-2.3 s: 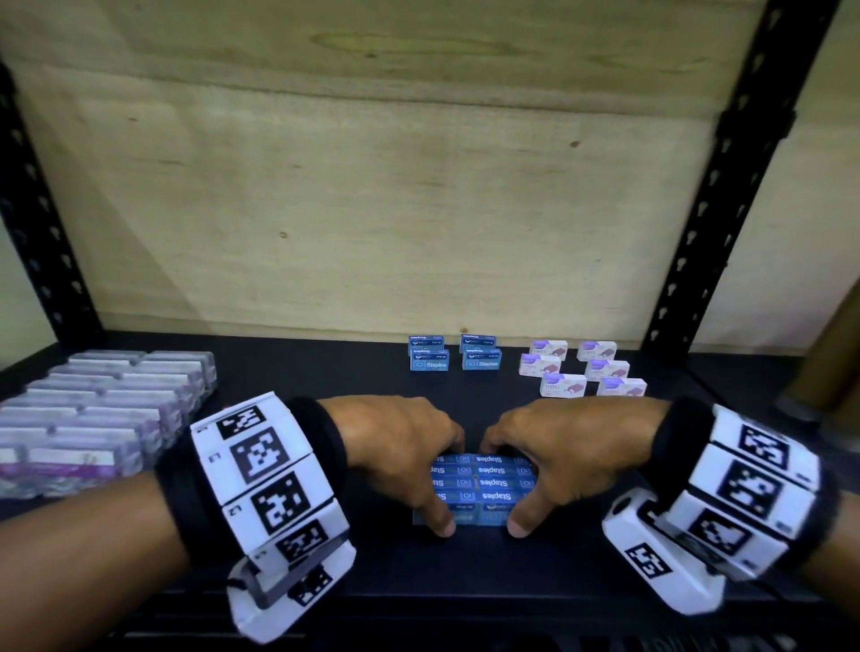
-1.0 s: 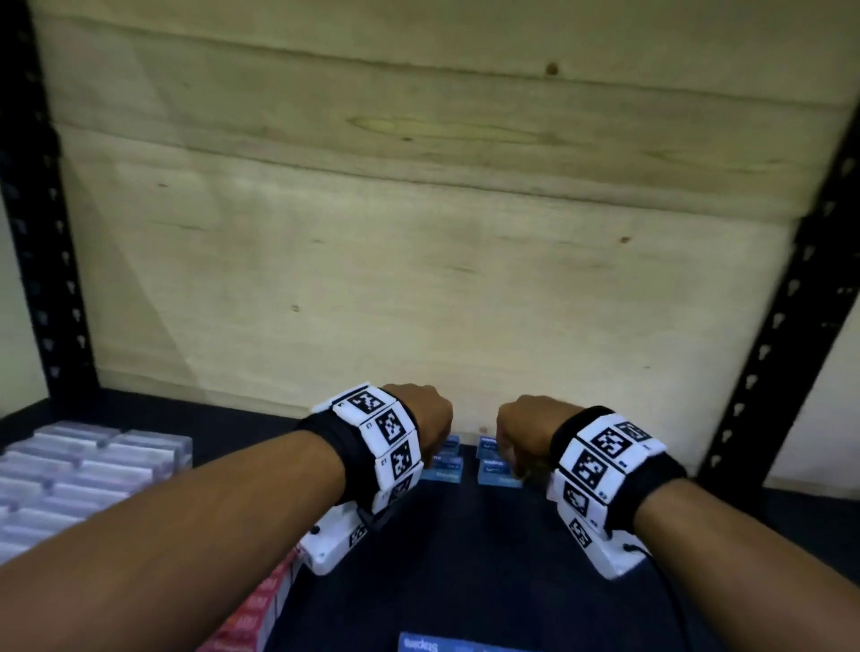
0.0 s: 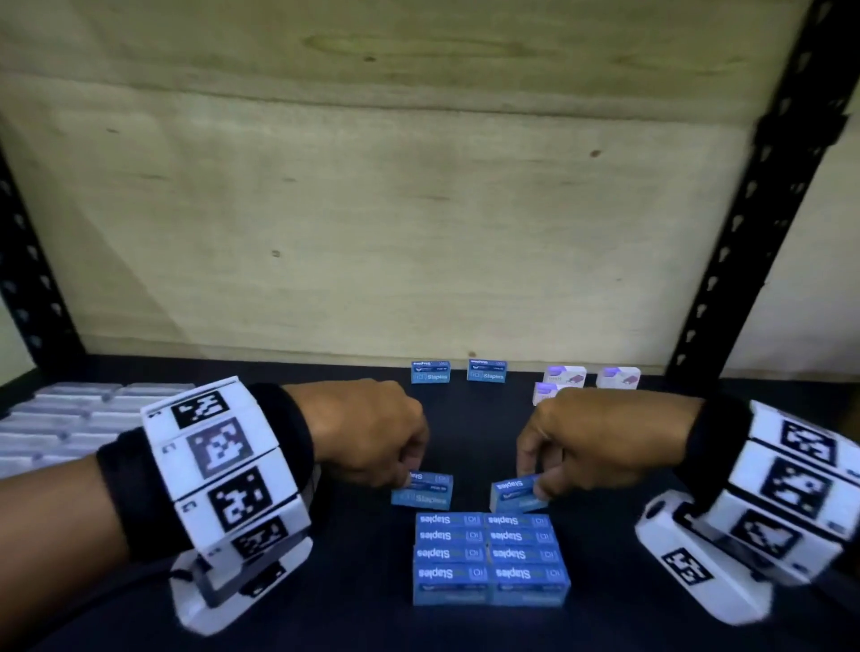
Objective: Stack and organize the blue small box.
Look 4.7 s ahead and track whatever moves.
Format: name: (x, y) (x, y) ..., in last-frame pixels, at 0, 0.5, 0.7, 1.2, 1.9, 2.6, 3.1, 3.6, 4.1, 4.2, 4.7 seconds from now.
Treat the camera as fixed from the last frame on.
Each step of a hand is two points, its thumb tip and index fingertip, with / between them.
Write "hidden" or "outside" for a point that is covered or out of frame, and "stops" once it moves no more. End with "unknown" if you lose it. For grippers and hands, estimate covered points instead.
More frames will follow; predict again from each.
small blue staple box: (423, 491) (429, 508) (440, 509) (451, 507) stops
small blue staple box: (517, 495) (528, 511) (521, 510) stops
small blue staple box: (430, 371) (430, 371) (430, 371) (430, 371) (430, 371) (429, 398) (430, 475) (439, 496) (454, 495) stops
small blue staple box: (486, 371) (486, 371) (486, 371) (486, 371) (486, 371) (481, 393) (513, 479) (523, 496) (511, 493) stops
left hand: (413, 479)/(414, 472) (419, 500)/(420, 496) (434, 499)/(429, 501) (450, 482)/(440, 481) (425, 367)/(423, 348) (419, 392)/(419, 386) (407, 460)/(415, 464) (428, 483)/(428, 491) (450, 487)/(447, 489) (456, 487)/(443, 486) (446, 612)/(438, 504)
right hand: (528, 489)/(524, 486) (536, 496)/(535, 512) (525, 497)/(531, 514) (509, 483)/(521, 493) (506, 363)/(503, 353) (497, 391)/(503, 386) (530, 478)/(535, 472) (540, 488)/(540, 498) (530, 492)/(518, 502) (523, 492)/(517, 493) (551, 616)/(524, 506)

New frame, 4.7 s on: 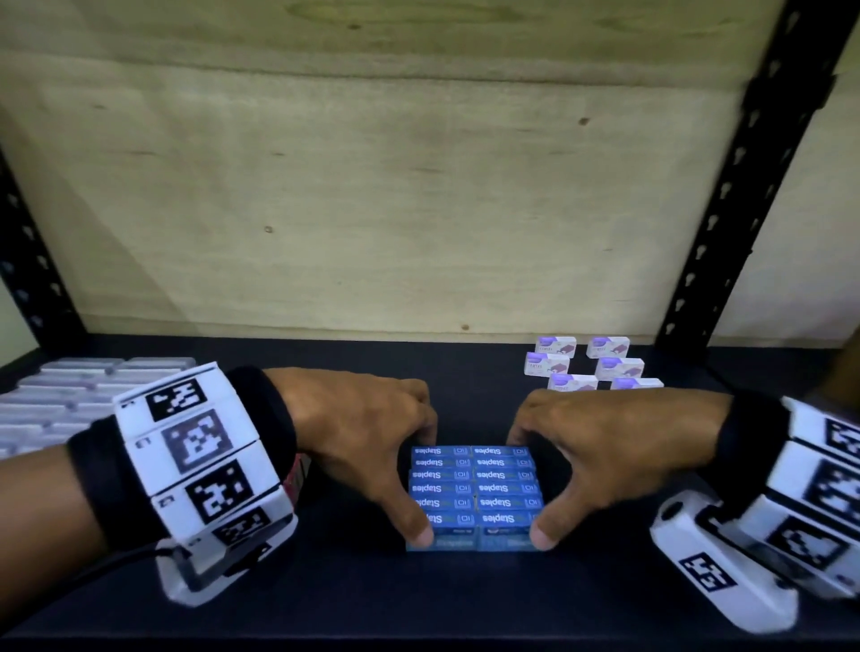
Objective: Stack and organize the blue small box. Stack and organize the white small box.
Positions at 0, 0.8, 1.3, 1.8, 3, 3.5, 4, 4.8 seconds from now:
block of blue staple boxes: (476, 508) (428, 464) (456, 458) stops
small blue staple box: (442, 464) (398, 431) hidden hidden hidden hidden hidden (398, 436)
small blue staple box: (504, 464) (454, 430) stops
small blue staple box: (442, 452) (400, 421) hidden hidden hidden hidden hidden (408, 424)
small blue staple box: (501, 452) (453, 419) (470, 416) stops
small white and purple box: (572, 383) (572, 383) (572, 383) (580, 386) (621, 487) (616, 487) (601, 486) (603, 485)
small white and purple box: (637, 384) (637, 384) (637, 384) (636, 389) (683, 493) (671, 488) stops
left hand: (435, 552)/(430, 461) (408, 497)/(399, 424) (563, 396)/(549, 363) (578, 390)/(567, 363) (627, 490)/(603, 471) (615, 490)/(594, 471) (644, 487)/(597, 457) (540, 367)/(532, 344)
right hand: (533, 554)/(511, 463) (476, 492)/(467, 417) (654, 392)/(650, 372) (651, 393)/(646, 383) (691, 500)/(692, 482) (678, 492)/(681, 477) (659, 483)/(664, 460) (635, 370)/(636, 361)

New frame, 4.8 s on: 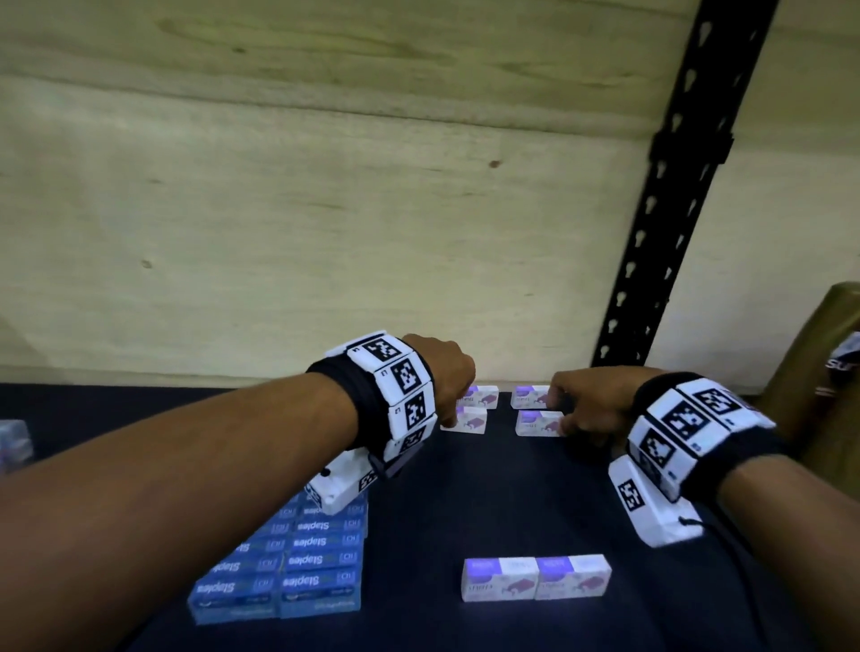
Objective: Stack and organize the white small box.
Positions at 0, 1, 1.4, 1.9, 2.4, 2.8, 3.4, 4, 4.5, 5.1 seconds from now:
small white and purple box: (466, 419) (468, 512) (469, 555) (486, 549) (509, 550) (496, 550) stops
small white and purple box: (539, 423) (558, 502) (585, 549) (584, 551) (556, 552) (566, 550) stops
small white and purple box: (480, 397) (480, 397) (480, 397) (480, 397) (480, 397) (480, 397) (483, 396) (476, 422) (464, 509) (455, 541)
small white and purple box: (529, 397) (529, 397) (529, 397) (529, 397) (529, 397) (529, 397) (531, 397) (534, 420) (555, 508) (587, 539)
left hand: (455, 423)/(449, 395) (461, 506)/(456, 487) (458, 559)/(456, 536) (486, 622)/(481, 555) (531, 592)/(499, 544) (514, 466)/(483, 447) (479, 399)/(466, 373) (465, 412)/(464, 405) (454, 503)/(454, 490) (421, 572)/(469, 532)
right hand: (553, 426)/(558, 414) (573, 503)/(569, 491) (600, 560)/(596, 546) (588, 606)/(558, 549) (544, 578)/(535, 536) (535, 429)/(537, 414) (548, 401)/(541, 387) (550, 421)/(548, 414) (572, 511)/(562, 503) (623, 589)/(573, 541)

